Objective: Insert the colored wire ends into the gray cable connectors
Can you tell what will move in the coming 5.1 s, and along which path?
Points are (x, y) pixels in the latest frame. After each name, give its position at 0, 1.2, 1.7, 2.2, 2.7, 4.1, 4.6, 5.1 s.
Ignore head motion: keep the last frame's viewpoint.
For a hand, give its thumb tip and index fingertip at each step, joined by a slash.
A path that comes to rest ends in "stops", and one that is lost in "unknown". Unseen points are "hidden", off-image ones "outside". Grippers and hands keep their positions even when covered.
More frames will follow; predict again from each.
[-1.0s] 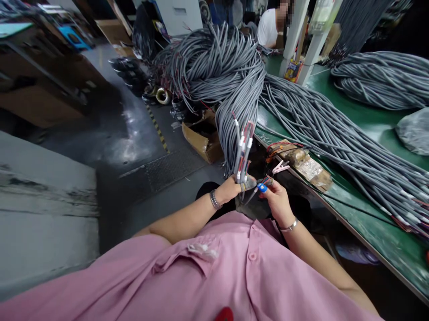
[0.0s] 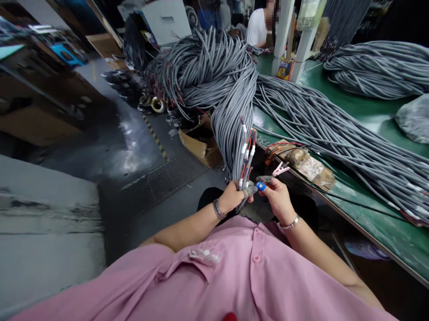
bunch of gray cables with colored wire ends: (245, 167) (241, 166) (247, 169) (239, 167) (241, 168) (256, 161) (260, 161) (256, 162)
left hand: (259, 190)/(253, 197) (258, 186)/(253, 191) (261, 192)/(256, 195) (255, 188)/(250, 193) (257, 189)/(252, 194) (267, 185)/(262, 188) (271, 184)/(267, 187) (270, 187)/(264, 190)
right hand: (258, 185)/(259, 181) (262, 184)/(259, 180) (258, 186)/(259, 187) (268, 186)/(267, 188) (258, 186)/(259, 188) (292, 166)/(278, 172) stops

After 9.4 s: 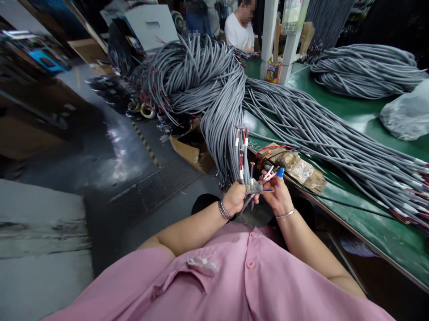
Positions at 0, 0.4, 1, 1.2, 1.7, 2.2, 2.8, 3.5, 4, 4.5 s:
bunch of gray cables with colored wire ends: (244, 167) (244, 167) (243, 176) (243, 177) (236, 175) (221, 171) (232, 177) (223, 175) (242, 177) hidden
left hand: (260, 186)/(258, 193) (259, 187)/(257, 194) (257, 198)/(253, 205) (259, 199)/(253, 206) (253, 197)/(250, 202) (241, 188)/(239, 193) (251, 199)/(248, 198) (248, 195)/(248, 193) (255, 202)/(250, 201) unknown
right hand: (279, 168)/(265, 174) (284, 170)/(269, 173) (259, 195)/(259, 194) (257, 194)/(259, 195) (267, 197)/(261, 199) (278, 211)/(274, 204) (255, 196)/(255, 195) (255, 193)/(254, 192) (253, 194)/(253, 194) (273, 203)/(268, 193)

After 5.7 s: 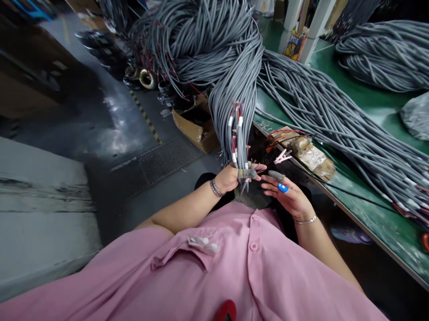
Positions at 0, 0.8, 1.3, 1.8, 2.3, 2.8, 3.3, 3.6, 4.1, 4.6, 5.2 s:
bunch of gray cables with colored wire ends: (238, 150) (239, 150) (237, 150) (237, 151) (242, 153) (247, 155) (247, 155) (241, 154) (239, 150) stops
left hand: (255, 175)/(260, 169) (251, 176)/(257, 166) (247, 176)/(255, 164) (247, 173)/(253, 165) (259, 175)/(258, 176) (266, 180)/(261, 179) (267, 177)/(263, 177) (264, 174)/(262, 176) (262, 169)/(259, 173) (260, 168)/(258, 173) (260, 169)/(259, 177)
right hand: (280, 187)/(272, 174) (287, 194)/(288, 182) (266, 183)/(268, 174) (298, 184)/(290, 186) (278, 184)/(273, 181) (268, 174)/(266, 175) stops

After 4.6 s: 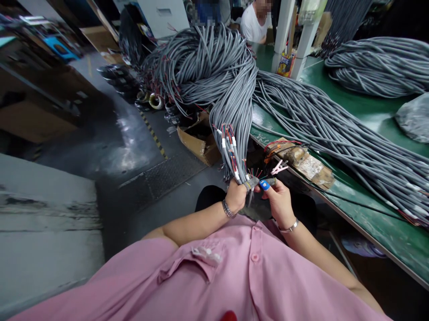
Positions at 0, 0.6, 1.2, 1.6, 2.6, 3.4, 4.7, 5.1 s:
bunch of gray cables with colored wire ends: (234, 162) (235, 162) (235, 161) (240, 159) (250, 160) (252, 158) (245, 158) (248, 160)
left hand: (257, 179)/(256, 184) (257, 180)/(257, 188) (258, 180)/(256, 186) (260, 179)/(257, 184) (269, 183)/(262, 190) (271, 179)/(265, 189) (267, 177)/(264, 185) (271, 178)/(266, 187)
right hand: (263, 183)/(262, 185) (264, 183)/(263, 185) (270, 186)/(267, 185) (289, 168)/(275, 173) (293, 164)/(278, 168) (290, 165)/(276, 169) (286, 165)/(279, 166) (285, 165)/(278, 167)

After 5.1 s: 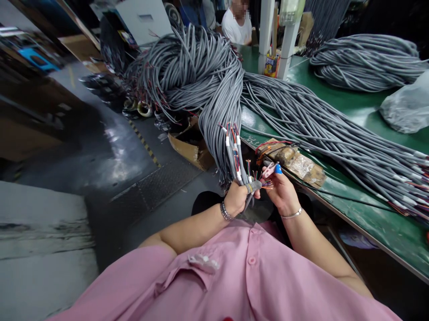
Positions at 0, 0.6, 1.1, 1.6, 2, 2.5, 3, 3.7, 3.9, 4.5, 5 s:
left hand: (261, 181)/(258, 190) (255, 181)/(254, 188) (258, 178)/(257, 186) (253, 185)/(253, 194) (254, 189)/(253, 195) (255, 191)/(253, 199) (263, 183)/(260, 191) (256, 182)/(254, 192) (258, 180)/(255, 190) (259, 179)/(257, 189) (255, 188)/(253, 197)
right hand: (275, 167)/(269, 169) (277, 167)/(268, 171) (276, 164)/(268, 168) (274, 174)/(263, 182) (263, 186)/(261, 188) (264, 183)/(262, 187) (279, 165)/(270, 172) (280, 165)/(269, 170) (281, 165)/(271, 170) (280, 164)/(269, 168) (265, 185)/(262, 187)

